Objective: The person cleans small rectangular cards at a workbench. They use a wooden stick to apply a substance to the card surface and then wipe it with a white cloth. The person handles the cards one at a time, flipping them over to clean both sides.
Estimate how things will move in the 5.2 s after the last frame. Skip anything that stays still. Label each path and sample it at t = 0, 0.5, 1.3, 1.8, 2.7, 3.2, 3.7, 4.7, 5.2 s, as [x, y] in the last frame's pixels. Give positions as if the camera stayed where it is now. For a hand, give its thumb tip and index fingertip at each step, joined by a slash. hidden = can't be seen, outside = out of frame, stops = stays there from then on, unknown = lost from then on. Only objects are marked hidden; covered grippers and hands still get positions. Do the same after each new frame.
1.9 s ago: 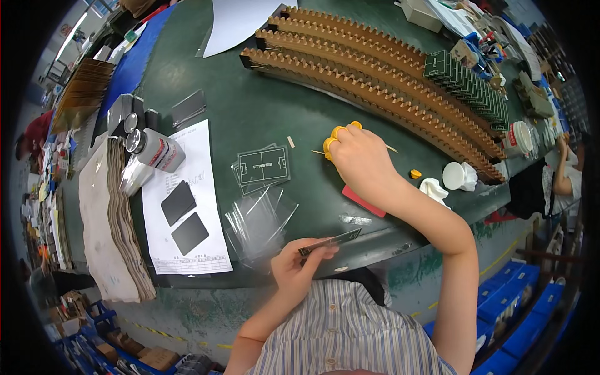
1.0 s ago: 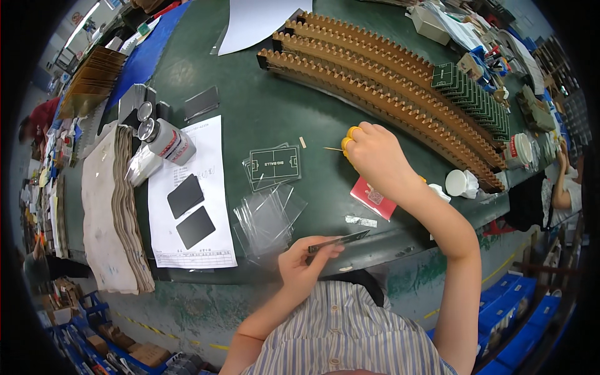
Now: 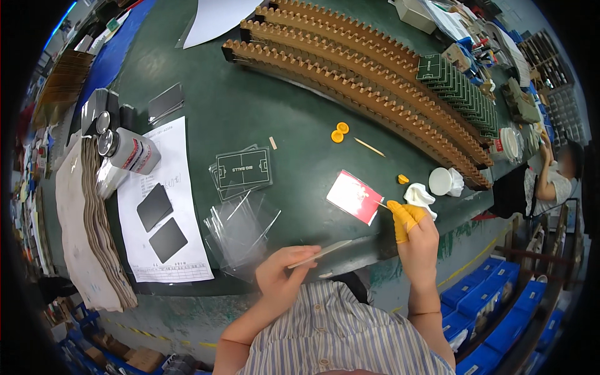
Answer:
green card with soccer pitch print: [321, 254] [317, 252] [317, 253] [320, 238] stops
thin wooden stick: [385, 207] [380, 198] [370, 197] [383, 208] [326, 265] [325, 265] [324, 263] stops
left hand: [306, 259]/[310, 253] [304, 257]/[307, 250] [304, 257]/[305, 252] [307, 250]/[309, 242] [306, 247]/[307, 240] stops
right hand: [397, 220]/[397, 205] [380, 206]/[385, 193] [371, 203]/[377, 194] [378, 213]/[389, 207] [324, 268]/[333, 263] [323, 269]/[332, 263] [323, 268]/[331, 262] [324, 267]/[333, 259] [324, 264]/[335, 258]

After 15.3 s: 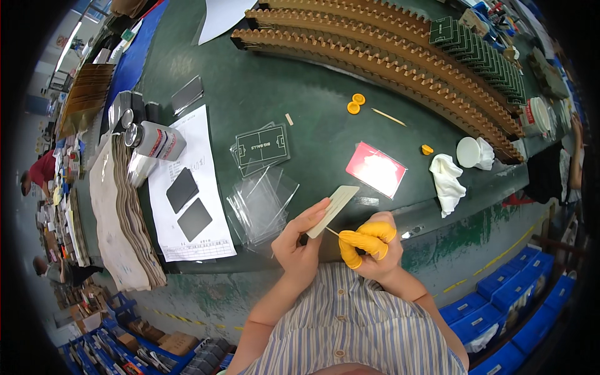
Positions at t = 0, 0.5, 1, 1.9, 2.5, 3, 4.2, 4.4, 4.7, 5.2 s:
green card with soccer pitch print: [333, 211] [327, 210] [327, 211] [341, 225] [369, 250] [376, 260] [367, 245] [364, 244] [359, 242] [345, 245]
thin wooden stick: [340, 236] [356, 226] [354, 225] hidden hidden hidden hidden hidden hidden hidden
white cloth: [447, 183] [447, 183] [447, 183] [447, 183] [454, 179] [403, 237] [450, 181] [449, 176] [448, 175] [455, 183]
left hand: [322, 220]/[321, 216] [323, 219]/[320, 219] [322, 217]/[320, 216] [332, 227]/[331, 225] [365, 245]/[364, 245] [377, 259]/[374, 256] [353, 250]/[349, 249] [348, 252]/[349, 248] [350, 251]/[346, 249] [340, 252]/[336, 252]
right hand: [340, 240]/[347, 235] [351, 232]/[362, 222] [351, 229]/[361, 218] [423, 200]/[422, 194] [448, 189]/[454, 180] [403, 255]/[405, 248] [456, 193]/[462, 181] [448, 197]/[451, 184] [445, 197]/[449, 183] [403, 220]/[410, 214]

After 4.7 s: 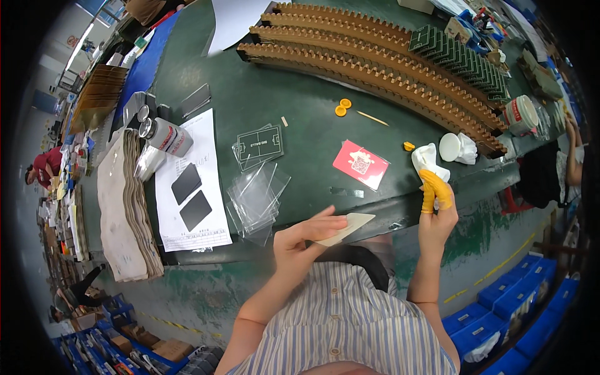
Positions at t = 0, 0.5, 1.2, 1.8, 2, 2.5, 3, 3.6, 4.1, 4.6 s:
green card with soccer pitch print: [345, 229] [331, 230] [311, 228] [311, 225] [309, 225] [313, 229] [317, 234] stops
left hand: [336, 238]/[332, 234] [327, 238]/[323, 236] [311, 232]/[294, 227] [313, 230]/[295, 226] [311, 230]/[294, 226] [319, 231]/[311, 231] [322, 240]/[316, 238] stops
right hand: [430, 190]/[433, 176] [388, 210]/[393, 202] [369, 176]/[376, 157] [363, 177]/[371, 159] [366, 175]/[374, 155] [399, 228]/[386, 191] [344, 255]/[347, 234] [342, 252]/[343, 232] [342, 250]/[343, 231] [345, 247]/[342, 234]

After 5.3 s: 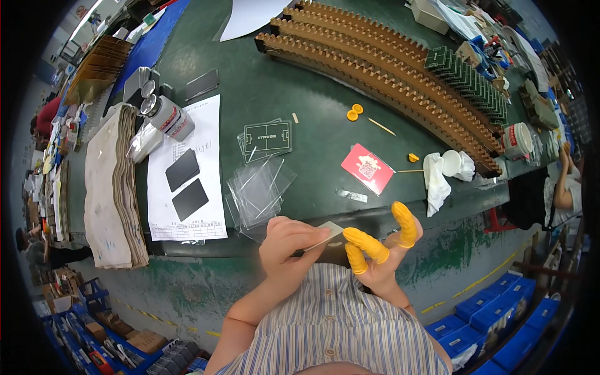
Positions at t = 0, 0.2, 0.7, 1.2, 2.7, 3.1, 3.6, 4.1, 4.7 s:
left hand: [325, 239]/[322, 239] [325, 238]/[322, 238] [323, 239]/[321, 238] [323, 241]/[321, 239] [323, 243]/[316, 241] [323, 242]/[314, 242] [320, 244]/[312, 242] [319, 240]/[302, 241] [321, 243]/[304, 243]
right hand: [348, 243]/[348, 231] [348, 243]/[347, 231] [345, 244]/[345, 232] [342, 245]/[341, 234] [340, 253]/[345, 232] [336, 257]/[344, 233] [336, 256]/[335, 244] [347, 256]/[356, 231] [337, 256]/[333, 244]

